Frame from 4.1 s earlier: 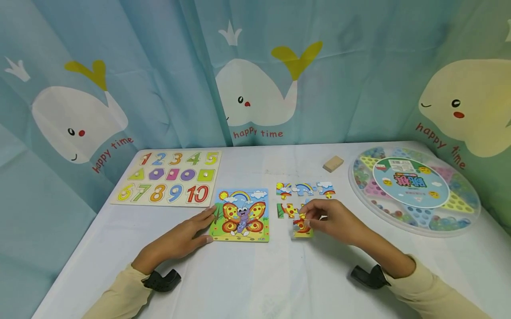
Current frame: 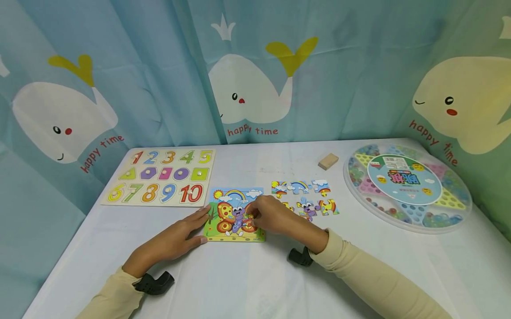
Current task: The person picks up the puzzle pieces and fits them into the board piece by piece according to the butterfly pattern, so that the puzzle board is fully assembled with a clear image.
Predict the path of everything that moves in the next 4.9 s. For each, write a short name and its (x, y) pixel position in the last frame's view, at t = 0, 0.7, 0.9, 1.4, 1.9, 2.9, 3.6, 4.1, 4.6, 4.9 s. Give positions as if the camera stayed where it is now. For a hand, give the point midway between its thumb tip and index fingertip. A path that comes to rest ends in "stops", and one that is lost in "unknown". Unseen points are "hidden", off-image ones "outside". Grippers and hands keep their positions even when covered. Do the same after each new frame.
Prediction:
green plant and wing puzzle piece: (287, 206) (287, 206) (287, 206) (287, 206) (285, 208) (280, 211) stops
right hand: (259, 220) (260, 221) (259, 221) (259, 221) (272, 204) (288, 200) (289, 204) stops

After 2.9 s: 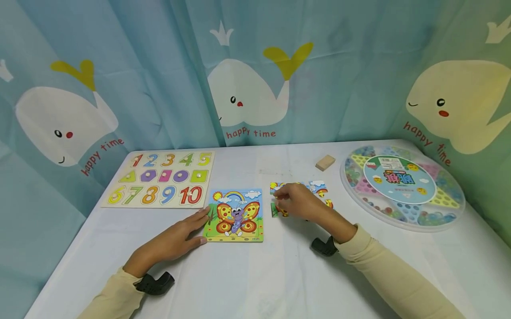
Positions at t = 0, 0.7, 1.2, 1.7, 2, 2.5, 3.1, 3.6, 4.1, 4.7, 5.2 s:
green plant and wing puzzle piece: (279, 211) (279, 211) (277, 211) (278, 212) (278, 212) (277, 210) (268, 205) (254, 206) (238, 208) (218, 213) (216, 213)
right hand: (286, 200) (288, 204) (287, 208) (286, 210) (288, 207) (286, 204) (275, 201) (262, 200) (246, 202) (229, 207) (225, 207)

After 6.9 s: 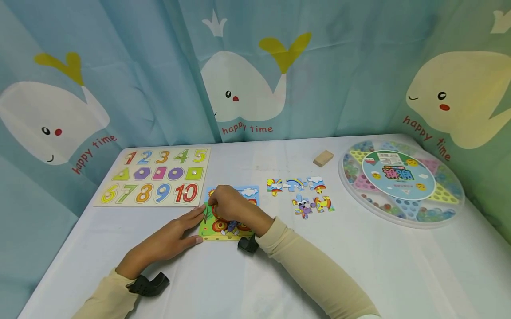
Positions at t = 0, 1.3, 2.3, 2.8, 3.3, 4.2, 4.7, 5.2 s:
right hand: (221, 207) (241, 210) (278, 203) (299, 199) (309, 201) (308, 204) (310, 209) (309, 204)

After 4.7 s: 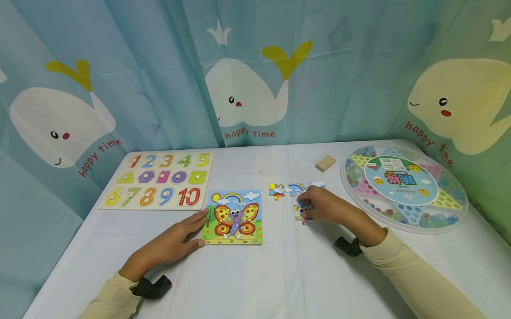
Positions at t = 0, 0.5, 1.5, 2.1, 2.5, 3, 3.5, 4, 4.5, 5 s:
purple butterfly face puzzle piece: (303, 214) (301, 214) (295, 212) (286, 207) (278, 207) (272, 207) (264, 206) (256, 206) (251, 208) (248, 208)
right hand: (312, 213) (311, 208) (304, 205) (295, 200) (287, 199) (281, 198) (273, 198) (264, 197) (259, 198) (256, 199)

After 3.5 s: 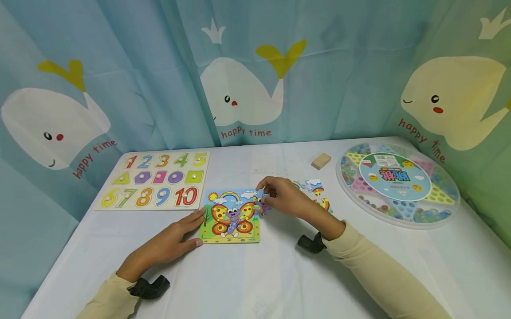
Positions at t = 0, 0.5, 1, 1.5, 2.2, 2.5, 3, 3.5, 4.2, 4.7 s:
purple butterfly face puzzle piece: (260, 204) (253, 204) (248, 206) (245, 206) (236, 209) (230, 212) stops
right hand: (270, 196) (261, 196) (256, 196) (253, 198) (244, 200) (238, 206) (237, 205) (236, 207) stops

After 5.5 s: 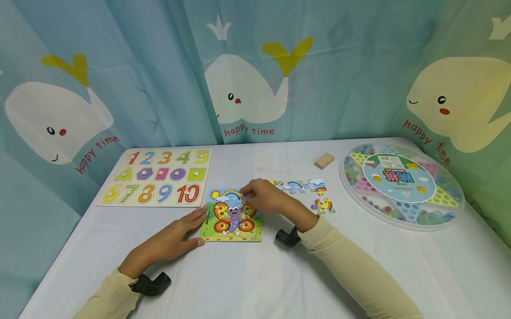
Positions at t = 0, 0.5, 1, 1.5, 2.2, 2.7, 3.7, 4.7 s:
right hand: (251, 198) (264, 194) (285, 190) (302, 188) (330, 189) (341, 191) (333, 201) (334, 202)

